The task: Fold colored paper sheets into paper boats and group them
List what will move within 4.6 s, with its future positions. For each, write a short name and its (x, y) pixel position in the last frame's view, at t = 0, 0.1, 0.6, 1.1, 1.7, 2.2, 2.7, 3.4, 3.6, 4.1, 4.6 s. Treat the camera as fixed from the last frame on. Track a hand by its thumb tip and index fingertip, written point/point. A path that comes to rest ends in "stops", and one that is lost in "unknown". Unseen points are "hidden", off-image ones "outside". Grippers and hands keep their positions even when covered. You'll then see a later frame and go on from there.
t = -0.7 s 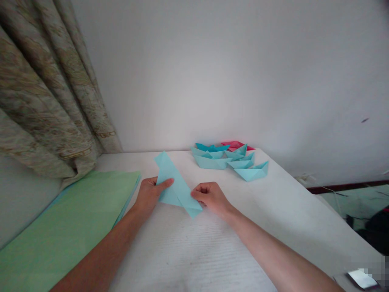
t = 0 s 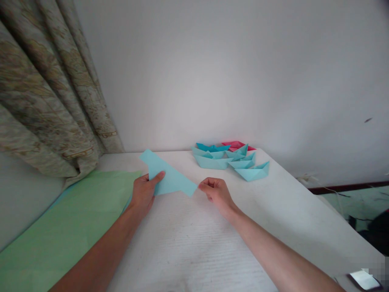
light blue folded paper sheet: (168, 178) (168, 179) (175, 186) (183, 201) (185, 208) (186, 221) (179, 228) (175, 231) (175, 231) (174, 230) (176, 228)
left hand: (165, 173)/(165, 172) (167, 173)/(166, 173) (175, 179)/(174, 179) (184, 190)/(185, 192) (186, 195)/(187, 199) (189, 210)/(188, 214) (188, 204)/(184, 212) (188, 198)/(187, 210) (188, 197)/(183, 208) (187, 193)/(181, 206) (188, 191)/(182, 204)
right hand: (199, 185)/(202, 190) (200, 182)/(201, 188) (195, 190)/(196, 193) (194, 189)/(194, 195) (193, 194)/(194, 198) (192, 192)/(195, 197) (190, 194)/(196, 200) (194, 186)/(200, 195) (194, 185)/(201, 195) (194, 184)/(202, 195) (191, 187)/(198, 197)

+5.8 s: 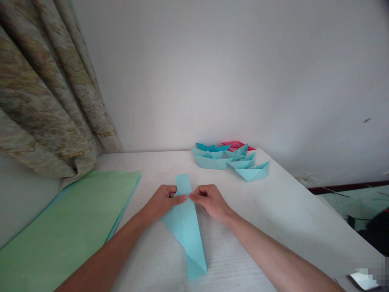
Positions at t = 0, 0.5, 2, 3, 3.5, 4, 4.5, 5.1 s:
light blue folded paper sheet: (185, 219) (183, 207) (180, 201) (179, 212) (192, 186) (189, 190) (187, 196) (188, 197)
left hand: (189, 197)/(186, 202) (182, 185)/(176, 192) (179, 180)/(176, 195) (178, 179)/(180, 196) (182, 187)/(176, 168) (182, 189)/(178, 170) (181, 188)/(180, 174) (183, 189)/(182, 175)
right hand: (189, 195)/(196, 203) (189, 196)/(195, 204) (191, 191)/(193, 198) (189, 200)/(192, 206) (196, 182)/(196, 193) (192, 188)/(189, 190) (196, 190)/(190, 193) (199, 187)/(195, 173)

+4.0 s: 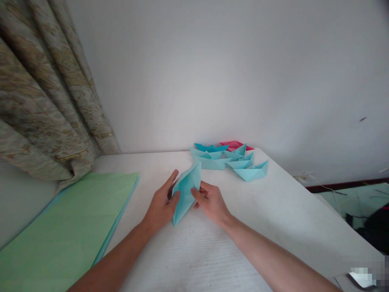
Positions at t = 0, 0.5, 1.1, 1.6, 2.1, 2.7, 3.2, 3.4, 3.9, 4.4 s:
light blue folded paper sheet: (187, 191) (185, 197) (187, 198) (185, 204) (186, 212) (185, 214) (185, 215) (186, 217) (186, 209) (183, 206)
left hand: (181, 190)/(176, 171) (179, 189)/(179, 175) (181, 190)/(180, 176) (181, 194)/(183, 181) (180, 205)/(189, 190) (180, 192)/(182, 191) (180, 188)/(179, 194) (184, 192)/(180, 199) (185, 198)/(190, 187) (178, 189)/(183, 184)
right hand: (191, 189)/(188, 191) (194, 191)/(189, 194) (197, 188)/(194, 174) (195, 193)/(186, 190) (195, 190)/(186, 185) (195, 192)/(185, 185) (199, 197)/(181, 192) (196, 205)/(183, 207) (193, 195)/(193, 199) (197, 187)/(194, 184)

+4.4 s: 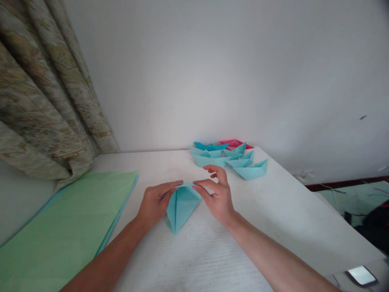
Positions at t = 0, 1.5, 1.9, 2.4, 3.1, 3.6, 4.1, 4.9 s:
light blue folded paper sheet: (182, 204) (183, 189) (184, 193) (185, 193) (185, 192) (185, 197) (186, 191) (182, 191)
left hand: (177, 188)/(183, 182) (180, 192)/(184, 192) (181, 195)/(185, 189) (182, 195)/(186, 192) (182, 198)/(185, 193) (179, 196)/(185, 193) (182, 201)/(189, 202) (174, 179)/(175, 182)
right hand: (196, 185)/(193, 183) (191, 191)/(195, 198) (191, 190)/(196, 200) (193, 189)/(191, 195) (192, 193)/(185, 192) (189, 197)/(185, 193) (194, 191)/(191, 198) (208, 177)/(200, 190)

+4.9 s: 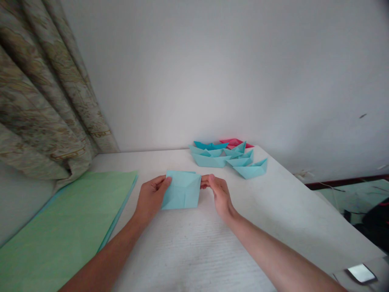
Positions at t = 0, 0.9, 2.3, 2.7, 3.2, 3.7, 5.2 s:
light blue folded paper sheet: (182, 191) (184, 200) (183, 224) (179, 214) (178, 195) (178, 189) (178, 191)
left hand: (173, 178)/(175, 181) (179, 192)/(181, 182) (185, 197)/(179, 210) (178, 184)/(175, 194) (178, 183)/(177, 186) (178, 182)/(177, 185) (176, 184)/(174, 190)
right hand: (208, 176)/(200, 189) (194, 193)/(194, 180) (184, 199)/(188, 202) (185, 195)/(192, 202) (188, 189)/(194, 194) stops

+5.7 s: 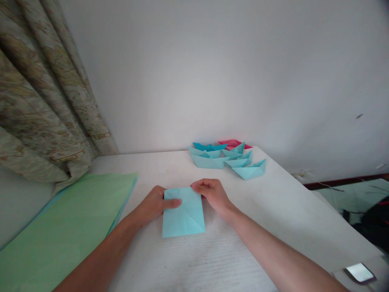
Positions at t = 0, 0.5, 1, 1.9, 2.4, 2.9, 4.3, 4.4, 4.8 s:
light blue folded paper sheet: (183, 211) (186, 183) (182, 194) (185, 198) (187, 207) (188, 197) (182, 215) (182, 213) (185, 203)
left hand: (182, 202)/(182, 206) (177, 186)/(179, 184) (163, 202)/(181, 192) (181, 195)/(184, 198) (179, 196)/(177, 201) (171, 180)/(176, 188) (182, 191)/(180, 202) (181, 189)/(176, 201) (183, 195)/(182, 204)
right hand: (191, 185)/(192, 190) (204, 174)/(201, 172) (197, 196)/(184, 190) (189, 192)/(188, 197) (189, 192)/(192, 197) (195, 183)/(194, 186) (186, 194)/(188, 201) (187, 192)/(188, 198) (190, 186)/(192, 188)

